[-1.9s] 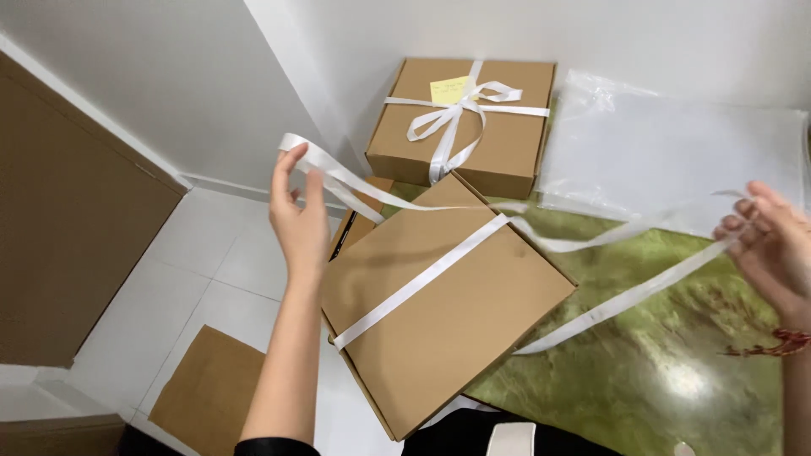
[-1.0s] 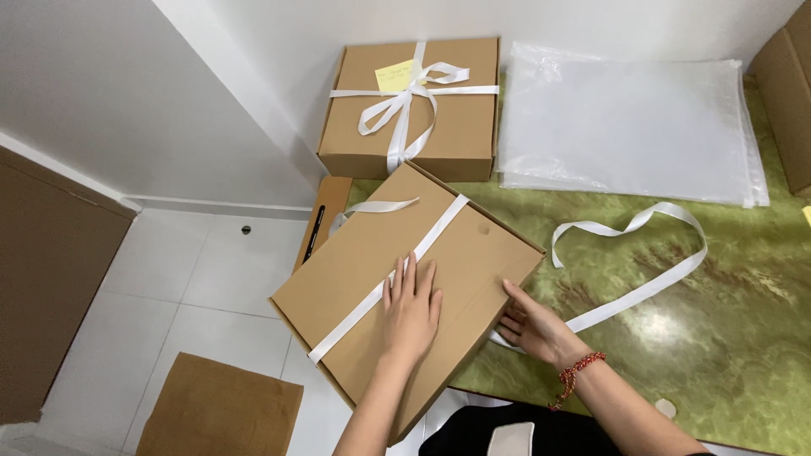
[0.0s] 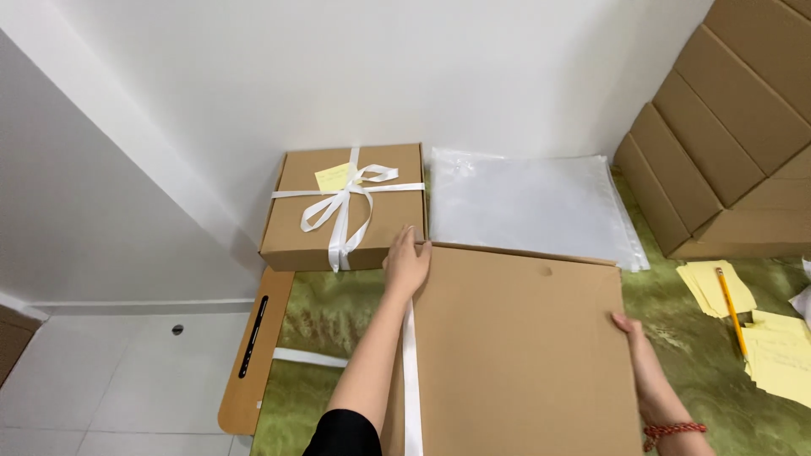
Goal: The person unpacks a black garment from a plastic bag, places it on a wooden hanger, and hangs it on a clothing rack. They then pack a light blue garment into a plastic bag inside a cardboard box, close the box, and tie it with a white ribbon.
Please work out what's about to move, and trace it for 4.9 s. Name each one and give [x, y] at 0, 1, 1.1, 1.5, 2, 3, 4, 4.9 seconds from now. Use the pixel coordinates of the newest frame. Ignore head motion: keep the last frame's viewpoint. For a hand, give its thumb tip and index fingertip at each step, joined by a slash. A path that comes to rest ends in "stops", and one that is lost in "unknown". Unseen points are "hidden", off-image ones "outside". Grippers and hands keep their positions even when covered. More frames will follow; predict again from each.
plain cardboard box: [520, 355] [585, 293] [570, 300] [560, 396] outside outside stops
white ribbon: [412, 367] [450, 412] [461, 434] outside outside outside outside outside
left hand: [427, 241]/[413, 228] [441, 392]/[451, 395] [452, 412]/[461, 416] outside outside outside outside outside
right hand: [618, 312]/[597, 323] [677, 309]/[666, 317] [658, 305]/[647, 312] [602, 329]/[596, 343] [592, 390]/[571, 376] [691, 375]/[686, 371] outside outside

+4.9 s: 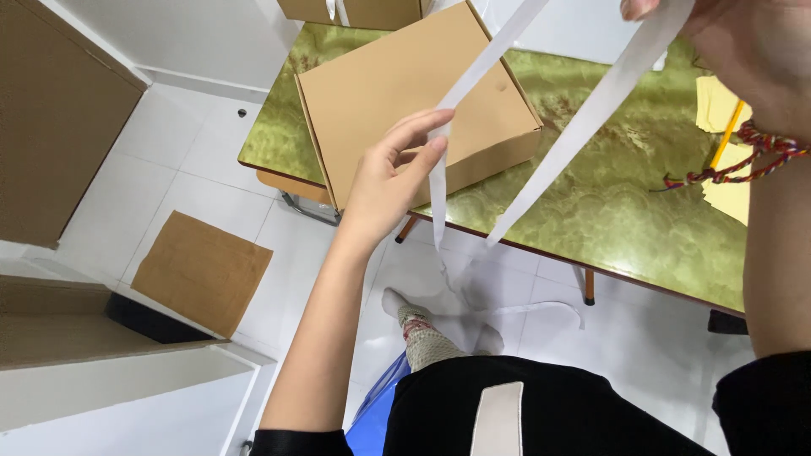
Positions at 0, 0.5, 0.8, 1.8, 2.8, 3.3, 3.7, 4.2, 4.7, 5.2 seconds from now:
white ribbon: [577, 127] [525, 129] [557, 122] [485, 122] [473, 175] [571, 175] [540, 139] [486, 178] [457, 167] [459, 169]
left hand: [446, 140]/[454, 114] outside outside [517, 166]/[492, 97] [436, 23]/[491, 9] [435, 124]/[471, 126] [524, 213]/[567, 232] [496, 198]/[495, 233] [501, 127]/[459, 138] [539, 21]/[508, 14]
right hand: outside/[642, 39] [574, 66]/[527, 91] [482, 108]/[490, 141] outside [501, 291]/[491, 293] [540, 159]/[509, 190] outside/[491, 23] [536, 125]/[505, 128] [500, 171]/[478, 165] [471, 209]/[455, 213]

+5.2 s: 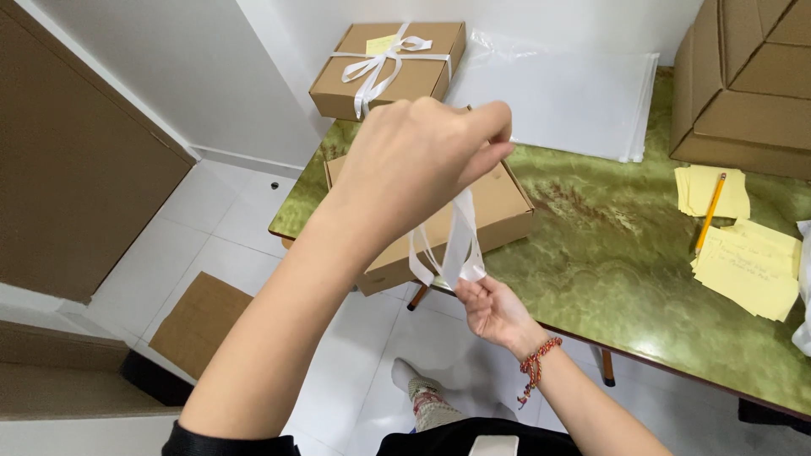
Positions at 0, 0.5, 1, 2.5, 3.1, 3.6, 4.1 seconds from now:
plain cardboard box: [488, 209] [488, 209] [488, 209] [488, 209] [488, 209] [409, 132] [406, 159]
white ribbon: [456, 241] [496, 220] [561, 189] outside outside hidden hidden
left hand: [498, 142]/[475, 139] [556, 80]/[555, 111] [521, 18]/[550, 42] outside [539, 163]/[543, 167] [373, 259]/[385, 268] [384, 281]/[372, 296]
right hand: [473, 276]/[459, 279] [598, 184]/[521, 169] [534, 220]/[539, 219] outside [665, 228]/[655, 223] [514, 181]/[508, 170] [513, 184]/[511, 164]

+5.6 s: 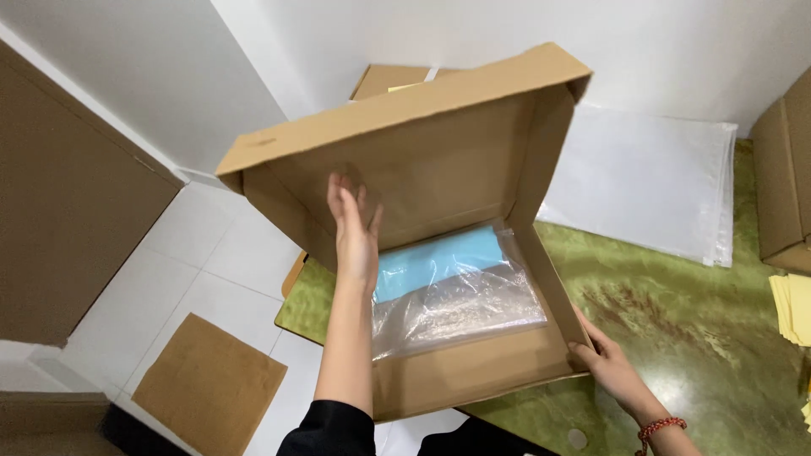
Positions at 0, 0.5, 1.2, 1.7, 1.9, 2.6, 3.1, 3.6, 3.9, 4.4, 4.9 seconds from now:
clear plastic zip bag: [456, 298] [456, 298] [440, 293] [427, 278] [431, 303] [408, 279] [440, 279] [390, 289] [386, 291] [448, 300] [454, 340]
light blue garment: [437, 262] [437, 262] [429, 272] [413, 268] [414, 278] [390, 308] [402, 297] [412, 287] [402, 292] [431, 295] [445, 297]
left hand: [341, 196]/[334, 174] [376, 297]/[369, 288] [385, 315]/[357, 286] [295, 275]/[298, 257] [267, 274]/[284, 252] [214, 287]/[261, 265] [397, 303]/[414, 270] [546, 285]/[588, 262] [529, 275]/[546, 260] [343, 290]/[335, 324] [360, 375]/[368, 390]
right hand: [572, 345]/[568, 304] [540, 323]/[537, 287] [516, 304]/[518, 253] [526, 230]/[523, 203] [542, 221]/[524, 203] [629, 242]/[595, 233] [613, 249]/[586, 232] [614, 257]/[591, 232] [609, 252]/[588, 229] [634, 243]/[617, 226] [505, 356]/[500, 336]

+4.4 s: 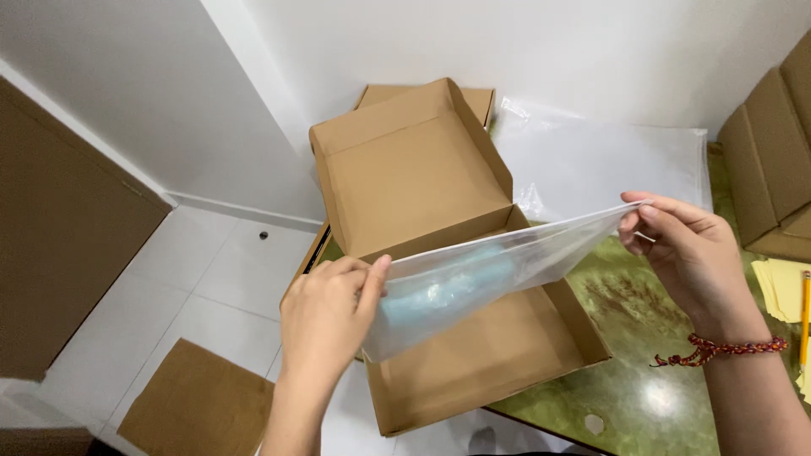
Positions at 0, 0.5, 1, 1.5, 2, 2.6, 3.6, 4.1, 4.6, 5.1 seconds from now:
clear plastic zip bag: [475, 276] [493, 318] [591, 404] outside [613, 394] [529, 316] [539, 277] [462, 296] [456, 295] [425, 246]
light blue garment: [446, 289] [458, 291] [458, 291] [458, 291] [458, 291] [451, 279] [482, 256] [503, 271] [537, 288] [638, 261]
left hand: [384, 265]/[373, 302] [406, 340]/[410, 358] [477, 448]/[509, 403] outside [450, 384]/[468, 368] [397, 327]/[412, 318] [400, 278]/[401, 285] [309, 292]/[306, 292] [286, 275]/[281, 275] [293, 302]/[283, 299]
right hand: [639, 212]/[623, 200] [535, 320]/[530, 300] [627, 443]/[624, 425] [552, 429]/[556, 419] [467, 306]/[459, 309] [443, 282]/[443, 284] [494, 252]/[483, 249] [494, 284]/[496, 246] [530, 292]/[545, 237] [641, 261]/[647, 242]

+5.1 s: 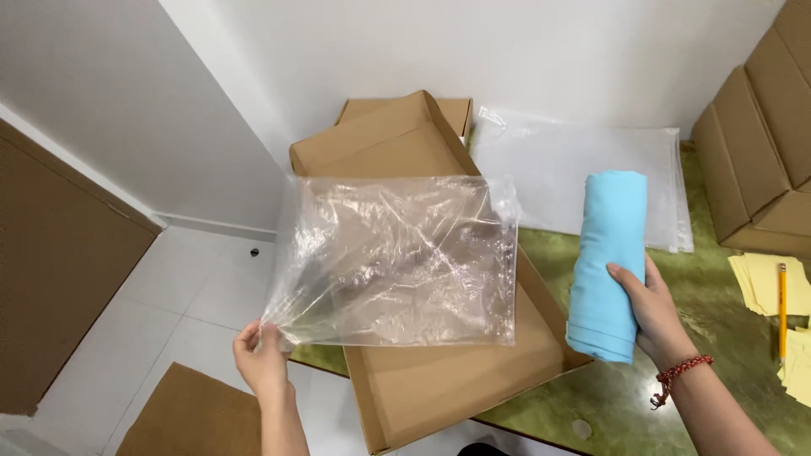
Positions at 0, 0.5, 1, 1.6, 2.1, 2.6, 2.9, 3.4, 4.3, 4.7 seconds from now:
clear plastic zip bag: [399, 262] [409, 263] [525, 235] hidden hidden hidden hidden hidden hidden hidden
light blue garment: [608, 266] [648, 301] outside hidden hidden hidden hidden hidden hidden hidden
left hand: [270, 325]/[260, 323] [500, 334]/[497, 311] outside unknown
right hand: [610, 266]/[616, 247] [681, 294]/[642, 293] outside unknown

